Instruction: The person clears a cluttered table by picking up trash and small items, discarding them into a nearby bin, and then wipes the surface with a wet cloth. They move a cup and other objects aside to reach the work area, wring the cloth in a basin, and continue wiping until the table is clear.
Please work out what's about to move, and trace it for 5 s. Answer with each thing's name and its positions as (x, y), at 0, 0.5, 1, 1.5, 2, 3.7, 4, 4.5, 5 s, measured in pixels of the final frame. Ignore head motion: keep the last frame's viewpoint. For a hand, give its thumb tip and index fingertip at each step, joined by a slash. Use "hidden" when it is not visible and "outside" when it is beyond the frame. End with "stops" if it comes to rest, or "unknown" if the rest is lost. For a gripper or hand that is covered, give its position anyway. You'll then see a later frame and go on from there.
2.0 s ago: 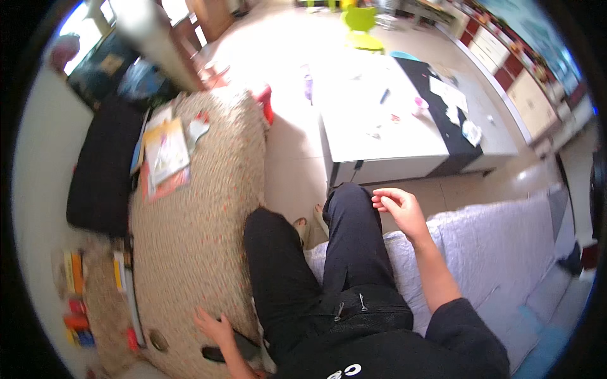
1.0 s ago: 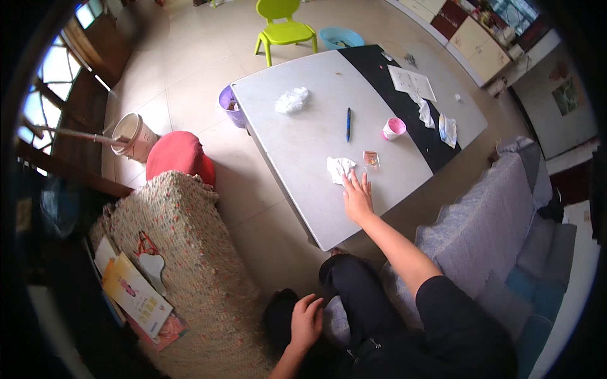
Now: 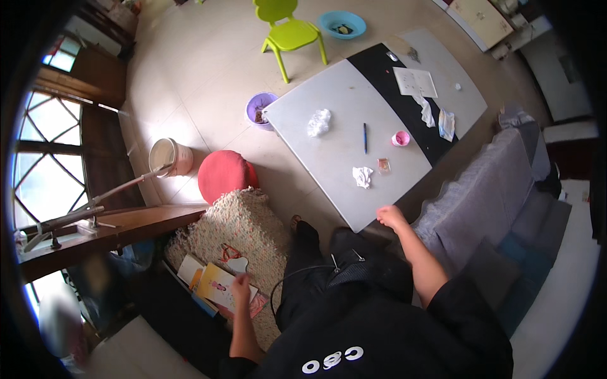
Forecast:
left hand: (247, 277)/(246, 276) (215, 175)/(216, 171) (201, 94)/(206, 91) (220, 44)/(224, 44) (226, 39)/(228, 40) (181, 34)/(180, 40) (225, 5)/(232, 13) (218, 2)/(223, 8) outside/(250, 7)
right hand: (377, 214)/(377, 217) (378, 194)/(376, 198) (341, 197)/(338, 202) (251, 193)/(249, 197) (240, 151)/(238, 154) (144, 51)/(146, 52) (145, 54)/(147, 54) (150, 49)/(147, 60) (195, 25)/(205, 31)

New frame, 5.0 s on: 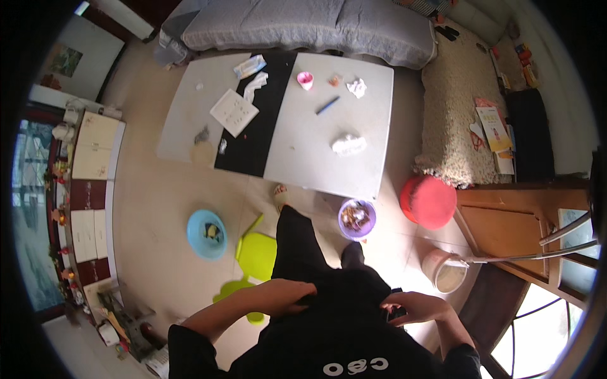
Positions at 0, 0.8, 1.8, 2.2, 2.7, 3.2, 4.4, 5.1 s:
crumpled clear plastic bag: (349, 146) (328, 159) (332, 174) (328, 164) (330, 165) (330, 165) (303, 156) (289, 148)
left hand: (304, 309)/(310, 296) (271, 183)/(274, 180) (293, 150)/(296, 144) (299, 150)/(298, 146) (289, 154)/(292, 149) (284, 163)/(286, 156) (296, 156)/(297, 153) (282, 156)/(283, 152)
right hand: (389, 323)/(382, 308) (329, 165)/(329, 163) (343, 176)/(342, 173) (337, 169)/(340, 163) (290, 158)/(293, 153) (330, 193)/(335, 193) (312, 158)/(312, 155) (358, 98)/(359, 89)

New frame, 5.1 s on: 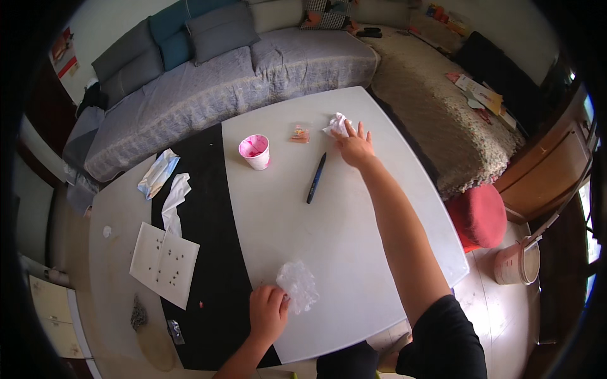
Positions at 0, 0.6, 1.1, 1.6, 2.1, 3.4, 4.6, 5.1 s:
crumpled clear plastic bag: (297, 286) (295, 284) (260, 341) (257, 341) (259, 339) (233, 335) (205, 372) (229, 359)
crumpled white tissue: (337, 125) (363, 212) (319, 214) (386, 227) (329, 284) (257, 283) (262, 321) (371, 290)
left hand: (286, 300)/(284, 294) (284, 294)/(280, 293) (253, 341)/(247, 341) (249, 340)/(244, 340) (246, 335)/(242, 337) (229, 334)/(225, 335) (203, 364)/(200, 365) (223, 355)/(220, 355)
right hand: (344, 143)/(337, 132) (367, 211)/(363, 205) (317, 211)/(317, 210) (382, 221)/(381, 219) (331, 276)/(328, 272) (275, 273)/(264, 273) (278, 304)/(284, 300) (366, 280)/(366, 280)

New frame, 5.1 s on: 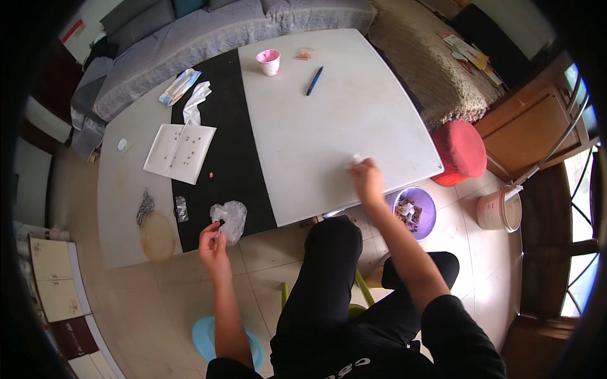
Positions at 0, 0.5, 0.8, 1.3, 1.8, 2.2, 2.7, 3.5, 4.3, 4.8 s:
crumpled clear plastic bag: (230, 221) (231, 213) (244, 198) (249, 193) (250, 197) (243, 196) (236, 206) (236, 214) (236, 203) (246, 220)
crumpled white tissue: (356, 161) (429, 163) (442, 198) (439, 168) (401, 164) (418, 168) (405, 142) (259, 172) (311, 179) (390, 123)
left hand: (222, 235)/(219, 234) (227, 224)/(225, 224) (243, 208)/(243, 207) (244, 200)/(243, 201) (245, 205)/(243, 206) (237, 206)/(234, 204) (231, 217)/(229, 218) (227, 225)/(221, 227) (231, 215)/(226, 215) (240, 228)/(235, 226)
right hand: (352, 167)/(352, 169) (428, 169)/(427, 168) (446, 200)/(443, 196) (440, 173)/(442, 169) (399, 172)/(399, 167) (414, 180)/(413, 169) (406, 146)/(404, 143) (266, 177)/(263, 177) (329, 184)/(322, 181) (387, 129)/(387, 128)

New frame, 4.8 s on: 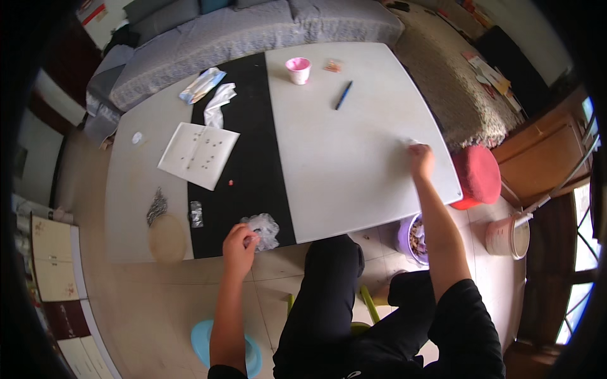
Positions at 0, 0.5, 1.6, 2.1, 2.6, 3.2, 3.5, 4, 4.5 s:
crumpled clear plastic bag: (262, 230) (262, 220) (261, 216) (257, 215) (355, 231) (442, 223) (423, 226) stops
crumpled white tissue: (414, 145) (446, 229) (399, 157) (462, 200) (433, 232) (433, 232) hidden hidden hidden
clear packet with orange contents: (333, 66) (333, 66) (333, 66) (333, 66) (333, 66) (333, 66) (333, 66) (333, 66) (321, 80)
left hand: (256, 239)/(251, 237) (259, 229)/(255, 226) (260, 225)/(257, 221) (260, 226)/(257, 223) (347, 230)/(345, 223) (311, 240)/(312, 232) (277, 226)/(276, 219) (254, 196)/(252, 188) (254, 200)/(252, 191)
right hand: (410, 152)/(410, 150) (450, 226)/(448, 223) (401, 170)/(394, 163) (463, 207)/(464, 202) (376, 253)/(383, 222) (441, 232)/(449, 226) (448, 217)/(456, 207) (348, 109)/(350, 108) (318, 103)/(317, 88)

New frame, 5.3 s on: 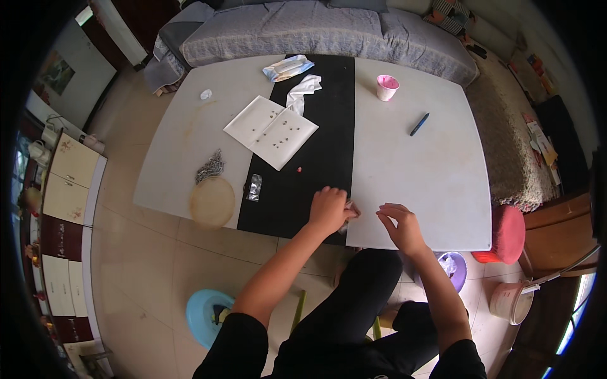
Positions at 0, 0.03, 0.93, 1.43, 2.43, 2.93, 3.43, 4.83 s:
clear packet with orange contents: (347, 214) (346, 216) (288, 213) stops
tiny pink scrap: (299, 170) (299, 170) (307, 177) (346, 210) hidden hidden hidden hidden
small silvery plastic packet: (254, 188) (254, 188) (258, 187) (259, 187) (273, 188) (257, 182) hidden hidden
left hand: (349, 210)/(343, 203) (346, 210)/(337, 206) (260, 180)/(258, 181) (260, 193)/(251, 174) (267, 192)/(262, 184) (252, 185)/(247, 173) (266, 181)/(264, 181) (259, 180)/(260, 179)
right hand: (381, 215)/(379, 211) (380, 215)/(379, 212) (312, 178)/(307, 174) (356, 205)/(350, 201) (352, 194)/(348, 188) (355, 198)/(352, 196) (467, 254)/(466, 251) (380, 206)/(376, 198)

